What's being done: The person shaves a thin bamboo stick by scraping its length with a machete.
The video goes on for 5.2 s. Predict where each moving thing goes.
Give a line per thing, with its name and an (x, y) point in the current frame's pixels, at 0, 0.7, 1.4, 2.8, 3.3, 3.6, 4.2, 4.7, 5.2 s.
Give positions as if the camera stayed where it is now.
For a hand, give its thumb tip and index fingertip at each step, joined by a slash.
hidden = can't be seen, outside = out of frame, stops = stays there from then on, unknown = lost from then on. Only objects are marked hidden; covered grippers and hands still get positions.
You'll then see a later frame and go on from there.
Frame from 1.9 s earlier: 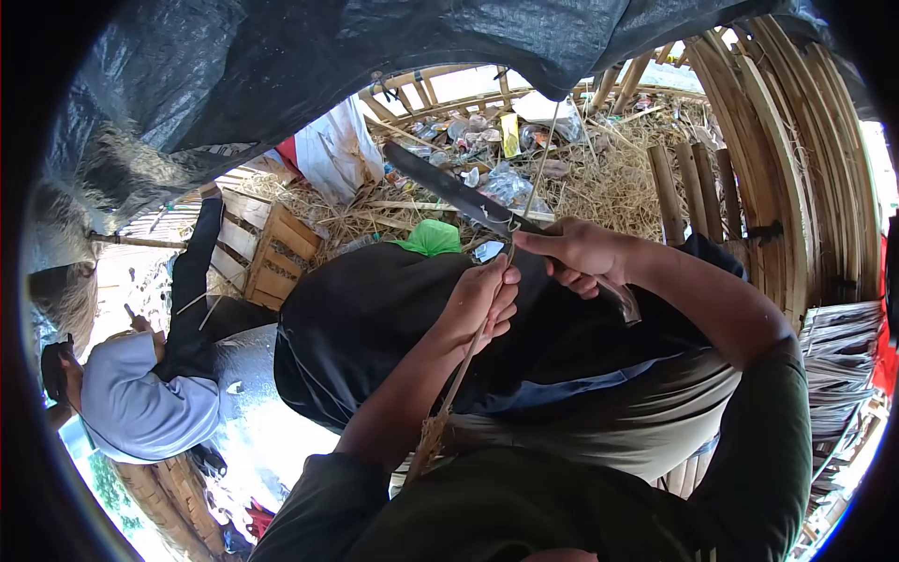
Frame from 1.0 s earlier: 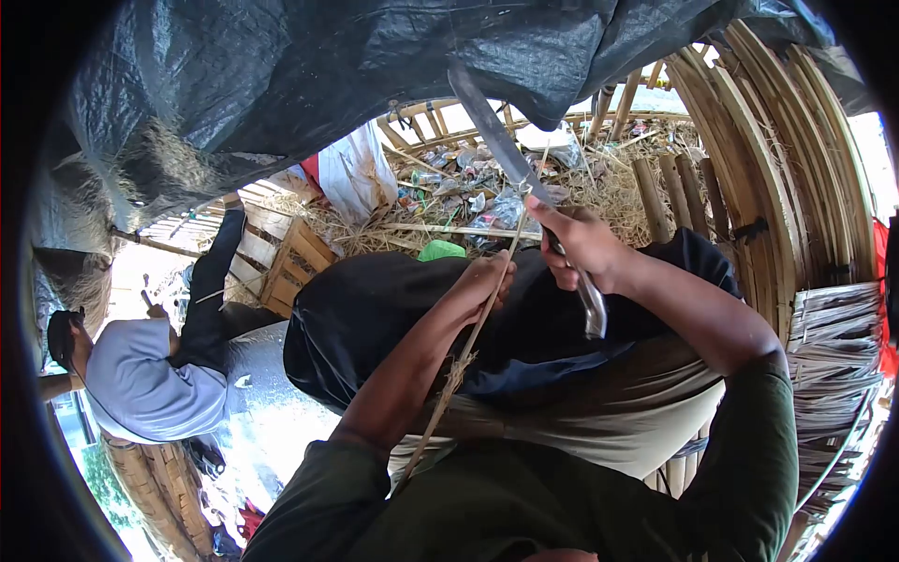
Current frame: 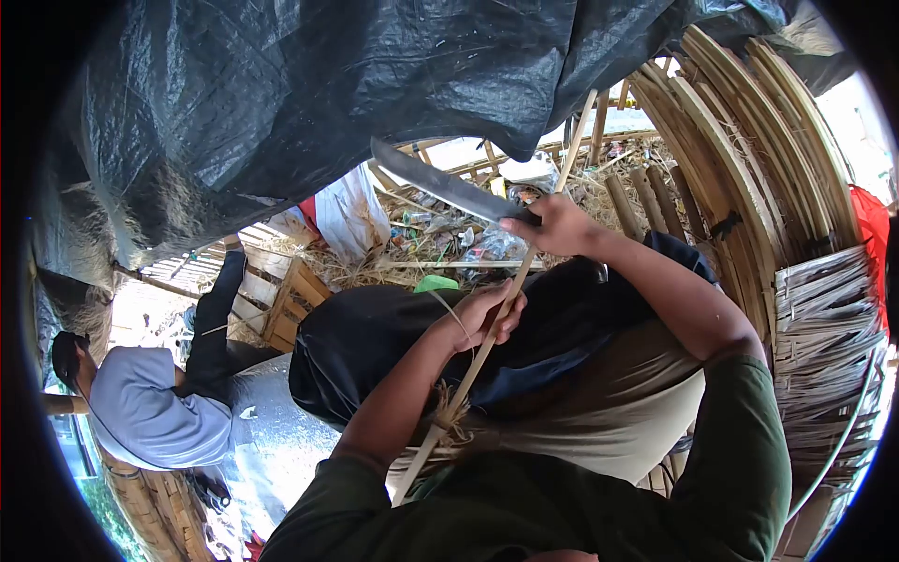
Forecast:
machete: (492, 207) (581, 125) (556, 190) (489, 246) (479, 245) (474, 243) (467, 237) (461, 250) (468, 258)
thin bamboo stick: (514, 288) (562, 265) (503, 278) (492, 279) (487, 275) (489, 277) (468, 280) (473, 284) (480, 282)
left hand: (507, 275)/(516, 311) (517, 308)/(517, 337) (492, 290)/(494, 311) (494, 265)/(500, 274) (493, 264)/(493, 270) (494, 268)/(492, 276) (476, 255)/(474, 269) (477, 254)/(477, 274) (486, 258)/(490, 273)
right hand: (507, 228)/(538, 230) (588, 146)/(608, 185) (570, 195)/(591, 215) (497, 245)/(533, 267) (501, 243)/(536, 266) (507, 243)/(546, 268) (477, 241)/(513, 269) (478, 247)/(514, 279) (489, 256)/(522, 289)

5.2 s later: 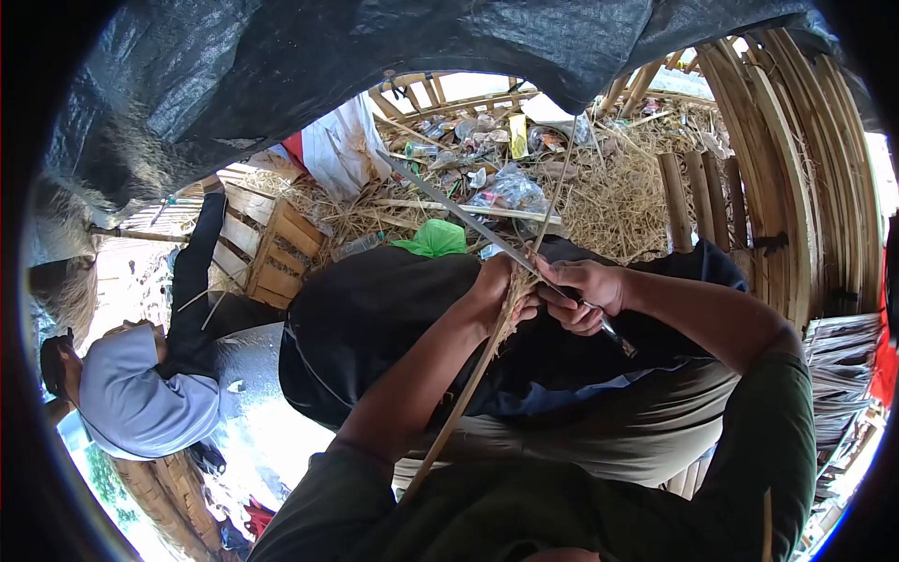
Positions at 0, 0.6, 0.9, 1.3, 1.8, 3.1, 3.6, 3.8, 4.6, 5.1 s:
machete: (513, 253) (597, 131) (576, 194) (546, 196) (525, 200) (498, 239) (532, 202) (502, 279) (510, 264) (546, 273)
thin bamboo stick: (521, 281) (538, 270) (547, 268) (534, 267) (528, 262) (515, 282) (513, 302) (524, 307) (505, 309) (508, 340)
dark navy cloth with yellow lettering: (517, 350) (517, 350) (517, 350) (517, 350) (517, 350) (517, 350) (517, 350) (517, 350) (526, 329) (587, 373)
left hand: (531, 249)/(536, 272) (537, 257)/(539, 280) (543, 261)/(546, 286) (534, 246)/(540, 272) (528, 245)/(534, 275) (513, 262)/(517, 297) (522, 256)/(530, 298) (529, 268)/(539, 309) (522, 263)/(529, 285) (547, 269)/(551, 306)
right hand: (542, 256)/(578, 305) (613, 148)/(634, 201) (583, 196)/(624, 227) (597, 223)/(601, 212) (574, 226)/(585, 221) (570, 242)/(566, 234) (575, 253)/(579, 238) (539, 307)/(538, 271) (670, 277)/(653, 273) (846, 352)/(833, 338)

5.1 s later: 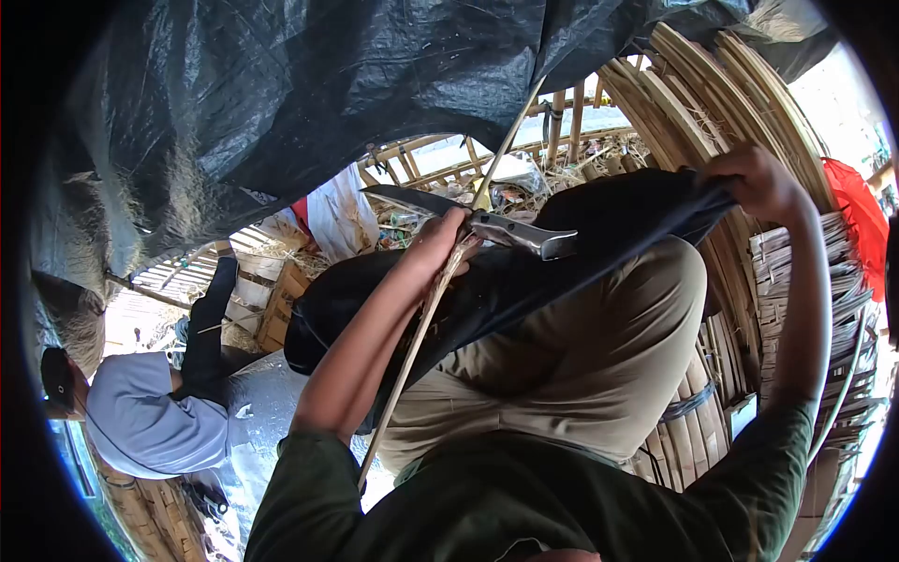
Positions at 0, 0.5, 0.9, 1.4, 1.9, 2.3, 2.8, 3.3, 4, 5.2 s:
machete: (464, 215) (475, 227) (491, 220) (488, 213) (495, 214) (495, 220) (498, 224) (502, 224) (500, 207) (473, 209)
thin bamboo stick: (449, 267) (461, 282) (475, 273) (476, 260) (484, 261) (483, 262) (488, 264) (489, 273) (482, 266) (492, 219)
dark navy cloth with yellow lettering: (513, 284) (535, 350) (535, 357) (538, 345) (546, 335) (543, 336) (548, 345) (539, 336) (527, 338) (505, 338)
left hand: (463, 212)/(473, 239) (478, 221)/(492, 238) (494, 216)/(500, 231) (488, 207)/(494, 221) (490, 207)/(502, 219) (486, 211)/(496, 239) (494, 216)/(500, 247) (498, 214)/(508, 241) (504, 204)/(513, 216) (498, 205)/(494, 230)
right hand: (733, 189)/(705, 183) (733, 466)/(735, 457) (660, 423)/(655, 400) (627, 281)/(607, 264) (647, 206)/(630, 199) (731, 301)/(731, 300) (731, 258)/(732, 254) (704, 309)/(697, 299) (540, 440)/(536, 429) (522, 244)/(525, 223)

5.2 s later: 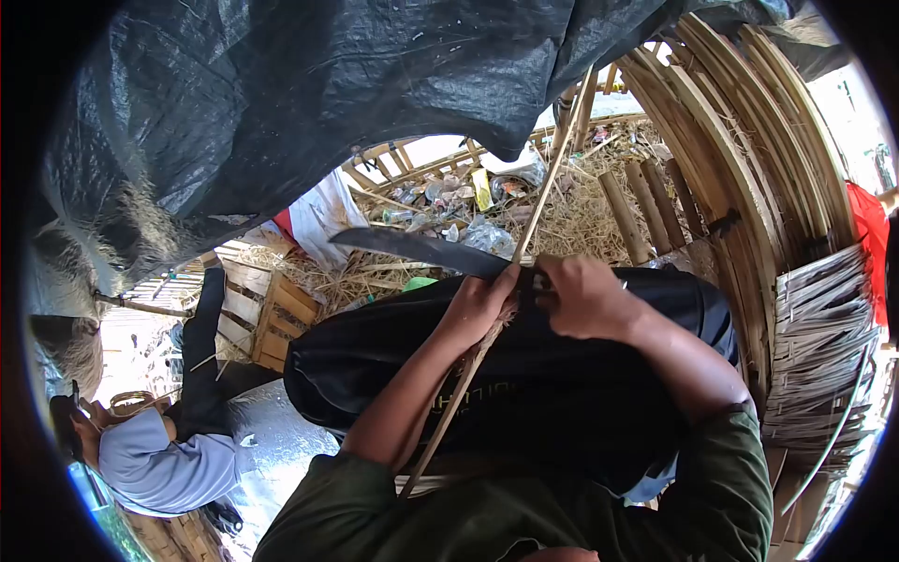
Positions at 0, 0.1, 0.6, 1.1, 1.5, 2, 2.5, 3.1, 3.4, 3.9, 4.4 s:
machete: (485, 264) (490, 264) (519, 246) (490, 263) (474, 280) (493, 235) (483, 252) (461, 268) (458, 276) (495, 206) (476, 255)
thin bamboo stick: (508, 281) (513, 280) (518, 298) (492, 303) (474, 293) (460, 298) (454, 300) (459, 299) (460, 299) (457, 296) (461, 290)
left hand: (517, 264)/(511, 293) (521, 270)/(515, 296) (519, 295)/(512, 323) (493, 290)/(495, 322) (469, 269)/(483, 290) (462, 264)/(468, 290) (458, 265)/(462, 287) (461, 268)/(464, 290) stops
right hand: (543, 307)/(546, 278) (550, 295)/(560, 280) (576, 273)/(585, 263) (549, 279)/(556, 270) (540, 272)/(546, 266) (556, 235)/(562, 231) (544, 251)/(548, 249) (526, 252)/(530, 251) (524, 255)/(527, 250) (552, 221)/(555, 219) (540, 231)/(542, 230)

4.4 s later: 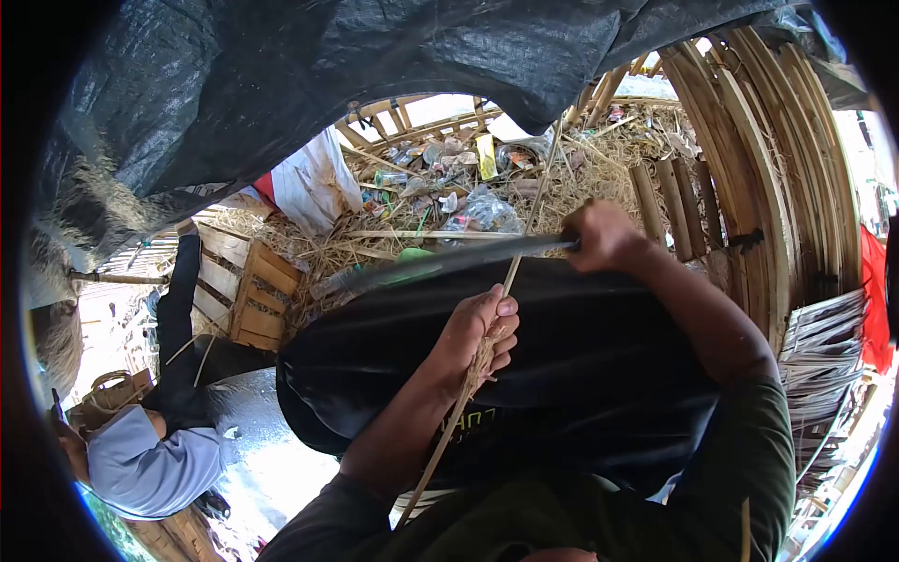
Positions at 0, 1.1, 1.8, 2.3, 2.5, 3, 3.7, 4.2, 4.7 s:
machete: (501, 250) (549, 192) (491, 268) (484, 280) (492, 264) (518, 215) (505, 227) (510, 204) (512, 247)
thin bamboo stick: (499, 309) (529, 311) (523, 301) (510, 306) (501, 308) (485, 307) (489, 316) (491, 315) (496, 340)
left hand: (503, 282)/(503, 315) (523, 285)/(534, 322) (521, 283)/(528, 307) (510, 289)/(518, 309) (500, 284)/(509, 305) (487, 278)/(500, 302) (496, 289)/(508, 316) (494, 276)/(512, 292) (506, 302)/(514, 312)
right hand: (580, 232)/(580, 230) (550, 253)/(567, 258) (566, 273)/(579, 261) (551, 278)/(559, 270) (561, 264)/(568, 259) (579, 237)/(581, 232) (570, 233)/(575, 219) (547, 260)/(561, 262) (568, 288)/(583, 268)

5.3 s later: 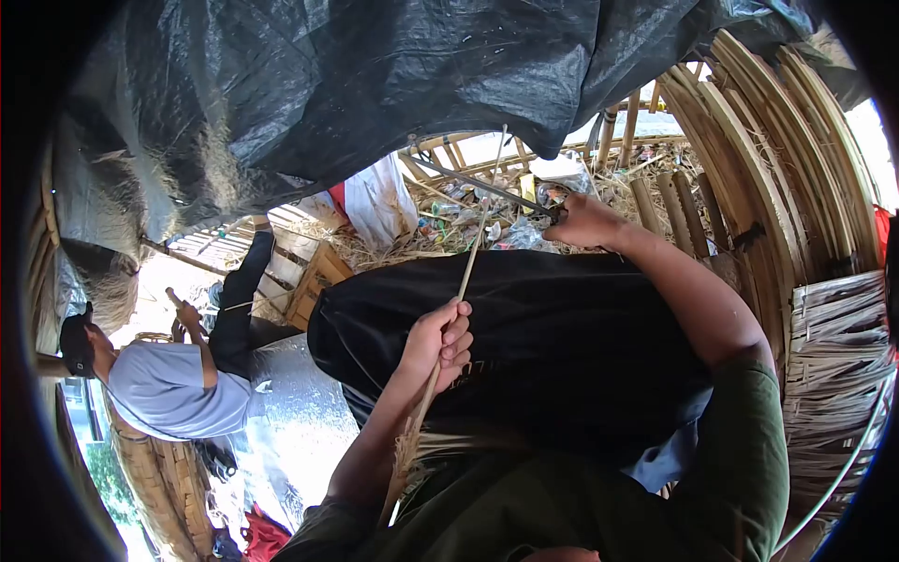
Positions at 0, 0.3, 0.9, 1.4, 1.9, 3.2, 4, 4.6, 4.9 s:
machete: (506, 194) (511, 192) (495, 209) (492, 226) (498, 218) (491, 189) (504, 225) (547, 164) (554, 145)
thin bamboo stick: (455, 312) (472, 305) (481, 246) (474, 234) (479, 242) (506, 255) (491, 268) (500, 276) (493, 268)
left hand: (458, 300)/(465, 311) (477, 288)/(483, 300) (475, 232)/(483, 251) (465, 233)/(470, 255) (472, 244)/(478, 269) (499, 237)/(509, 252) (495, 256)/(500, 284) (503, 270)/(500, 291) (497, 269)/(493, 292)
right hand: (554, 231)/(578, 234) (549, 237)/(573, 219) (557, 225)/(565, 216) (555, 220)/(554, 215) (558, 213)/(561, 207) (504, 234)/(532, 236) (565, 216)/(572, 205) (594, 187)/(598, 183) (595, 175)/(602, 177)

